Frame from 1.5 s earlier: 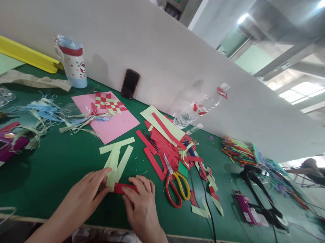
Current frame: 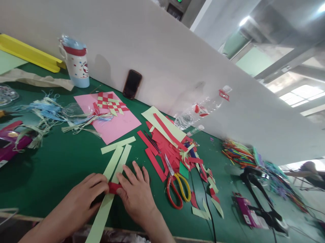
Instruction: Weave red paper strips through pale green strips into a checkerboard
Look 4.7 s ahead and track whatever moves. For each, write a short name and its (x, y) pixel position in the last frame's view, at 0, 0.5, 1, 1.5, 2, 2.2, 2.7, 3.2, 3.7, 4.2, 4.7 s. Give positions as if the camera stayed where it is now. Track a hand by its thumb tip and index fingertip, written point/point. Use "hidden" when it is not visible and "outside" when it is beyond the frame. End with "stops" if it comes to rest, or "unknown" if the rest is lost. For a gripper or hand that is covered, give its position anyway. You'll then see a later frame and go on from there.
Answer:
folded red paper strip: (115, 188) (116, 187) (120, 186) (122, 187) (124, 181) (125, 182) (126, 185) (121, 186) (118, 184) (114, 185) (126, 189)
folded pale green paper strip: (109, 200) (109, 201) (116, 174) (119, 171) (117, 179) (117, 180) (123, 169) (121, 170) (117, 176) (124, 183) (124, 172)
left hand: (105, 196)/(106, 198) (104, 196)/(107, 191) (109, 185)/(108, 188) (109, 182)/(112, 174) (104, 199)/(113, 184) (103, 199)/(113, 189) (113, 185)/(114, 187) (109, 183)/(114, 183) (100, 183)/(112, 176) (108, 184)/(113, 189) (112, 185)/(112, 188)
right hand: (118, 187)/(116, 174) (113, 189)/(116, 170) (123, 182)/(120, 168) (124, 175)/(126, 159) (115, 189)/(121, 161) (111, 193)/(117, 166) (129, 166)/(132, 148) (121, 184)/(121, 183) (111, 193)/(114, 197) (118, 194)/(117, 199) (123, 187)/(125, 189)

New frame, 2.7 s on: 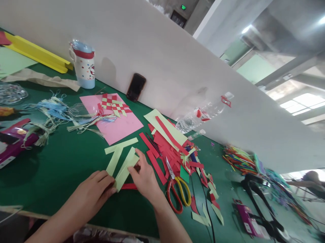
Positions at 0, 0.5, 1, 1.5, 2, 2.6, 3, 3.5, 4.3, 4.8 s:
folded red paper strip: (128, 186) (123, 187) (120, 185) (116, 185) (127, 190) (128, 191) (129, 191) (126, 194) (119, 194) (129, 199)
folded pale green paper strip: (125, 170) (123, 172) (119, 177) (126, 184) (126, 173) (125, 175) (124, 178) (123, 182) (139, 181) (147, 201)
folded pale green paper strip: (114, 162) (114, 162) (114, 162) (113, 163) (114, 162) (114, 162) (115, 161) (122, 155) (118, 162) (122, 174)
left hand: (115, 186)/(115, 188) (111, 184)/(116, 184) (103, 184)/(114, 176) (110, 185)/(115, 190) (114, 186)/(114, 189) (113, 186)/(117, 185) (115, 188)/(117, 181) (127, 171)/(128, 161) (112, 181)/(115, 179) (128, 202)/(130, 171)
right hand: (131, 168)/(135, 149) (123, 185)/(123, 184) (113, 194)/(115, 198) (120, 195)/(119, 200) (124, 188)/(126, 190) (136, 160)/(139, 152) (133, 160)/(133, 160) (132, 167)/(136, 150) (149, 164)/(151, 148) (168, 181)/(176, 166)

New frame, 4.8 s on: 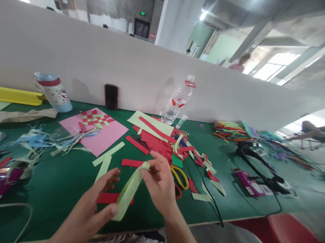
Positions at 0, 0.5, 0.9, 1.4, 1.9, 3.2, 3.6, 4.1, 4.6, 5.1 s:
folded pale green paper strip: (128, 191) (116, 192) (115, 194) (116, 191) (120, 187) (126, 182) (125, 190) (125, 193) (142, 178) (143, 192)
folded pale green paper strip: (103, 170) (103, 170) (103, 170) (103, 170) (103, 170) (103, 170) (103, 170) (103, 170) (94, 180) (100, 172)
left hand: (115, 199)/(115, 172) (117, 198)/(115, 212) (114, 199)/(109, 214) (110, 195)/(110, 210) (107, 200)/(108, 206) (108, 197)/(110, 202) (111, 200)/(113, 208) (109, 200)/(109, 215) (94, 196)/(98, 188) (102, 201)/(106, 191)
right hand: (146, 168)/(151, 153) (126, 179)/(130, 162) (124, 180)/(126, 166) (127, 176)/(130, 164) (139, 167)/(143, 160) (104, 208)/(108, 187) (132, 178)/(130, 180) (139, 176)/(132, 180) (130, 184)/(130, 189) (147, 200)/(146, 182)

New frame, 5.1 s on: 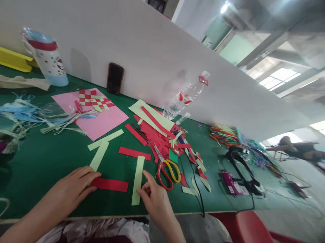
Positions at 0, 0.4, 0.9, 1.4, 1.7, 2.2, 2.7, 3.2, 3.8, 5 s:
folded red paper strip: (109, 184) (109, 183) (106, 185) (106, 184) (107, 184) (97, 181) (93, 192) (93, 200) (105, 169) (106, 179)
folded pale green paper strip: (138, 180) (137, 179) (139, 174) (138, 174) (135, 174) (138, 171) stops
folded pale green paper strip: (98, 158) (98, 157) (99, 157) (99, 156) (99, 158) (95, 164) (91, 171) (94, 176) (105, 172) (93, 157)
left hand: (96, 185)/(101, 176) (97, 186)/(100, 176) (95, 183)/(99, 181) (95, 182)/(100, 177) (92, 185)/(102, 175) (78, 186)/(86, 179) (79, 201)/(89, 193) (81, 212)/(89, 201) (97, 167)/(98, 171) (95, 184)/(96, 181)
right hand: (141, 189)/(142, 172) (139, 200)/(139, 186) (144, 190)/(141, 184) (144, 187)/(145, 178) (145, 186)/(142, 183) (103, 203)/(103, 184) (97, 220)/(98, 195) (112, 200)/(100, 200) (129, 155)/(124, 153) (125, 176)/(118, 179)

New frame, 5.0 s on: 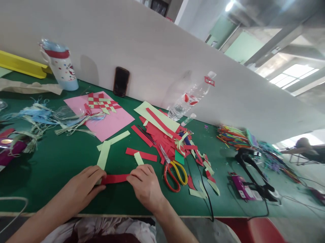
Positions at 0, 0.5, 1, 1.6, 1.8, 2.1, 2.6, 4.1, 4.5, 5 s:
folded red paper strip: (116, 179) (118, 168) (119, 172) (119, 180) (119, 179) (120, 180) (120, 180) (117, 174) (119, 172) (121, 178)
folded pale green paper strip: (139, 160) (142, 170) (144, 164) (151, 174) (151, 176) (156, 181) (161, 169) (117, 181) (117, 181) (112, 194)
left hand: (104, 183)/(105, 180) (107, 179)/(108, 178) (107, 178)/(106, 183) (107, 179)/(105, 183) (107, 179)/(105, 183) (107, 181)/(104, 184) (106, 180)/(104, 184) (106, 179)/(110, 175) (107, 179)/(112, 176) (107, 177)/(114, 177)
right hand: (132, 176)/(127, 180) (144, 167)/(145, 162) (154, 164)/(149, 163) (160, 158)/(159, 165) (154, 157)/(157, 163) (170, 174)/(167, 170) (163, 176)/(162, 181) (127, 169)/(124, 156) (123, 159)/(119, 157) (130, 189)/(122, 187)

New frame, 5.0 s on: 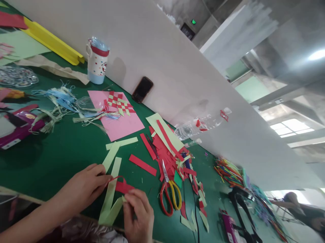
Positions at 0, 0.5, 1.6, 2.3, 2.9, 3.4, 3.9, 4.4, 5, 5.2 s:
folded red paper strip: (120, 186) (107, 183) (111, 184) (107, 174) (106, 174) (107, 173) (113, 185) (113, 186) (109, 177) (108, 177)
folded pale green paper strip: (110, 201) (108, 191) (108, 197) (115, 193) (111, 182) (115, 178) (142, 188) (144, 183) (140, 194) (140, 194)
folded pale green paper strip: (110, 157) (110, 157) (111, 158) (114, 151) (115, 151) (115, 151) (113, 153) (113, 152) (111, 156) (111, 155)
left hand: (108, 181)/(113, 182) (88, 189)/(112, 169) (106, 182)/(108, 181) (103, 180)/(102, 181) (103, 181)/(104, 181) (104, 179)/(104, 179) (101, 178)/(106, 162) (96, 180)/(110, 178) (107, 182)/(106, 182) (105, 183)/(106, 181)
right hand: (130, 201)/(124, 197) (124, 181)/(118, 179) (127, 195)/(121, 192) (131, 179)/(126, 176) (128, 178)/(128, 169) (91, 220)/(98, 199) (133, 208)/(130, 197) (130, 192)/(128, 191) (148, 185)/(146, 180) (146, 191)/(151, 182)

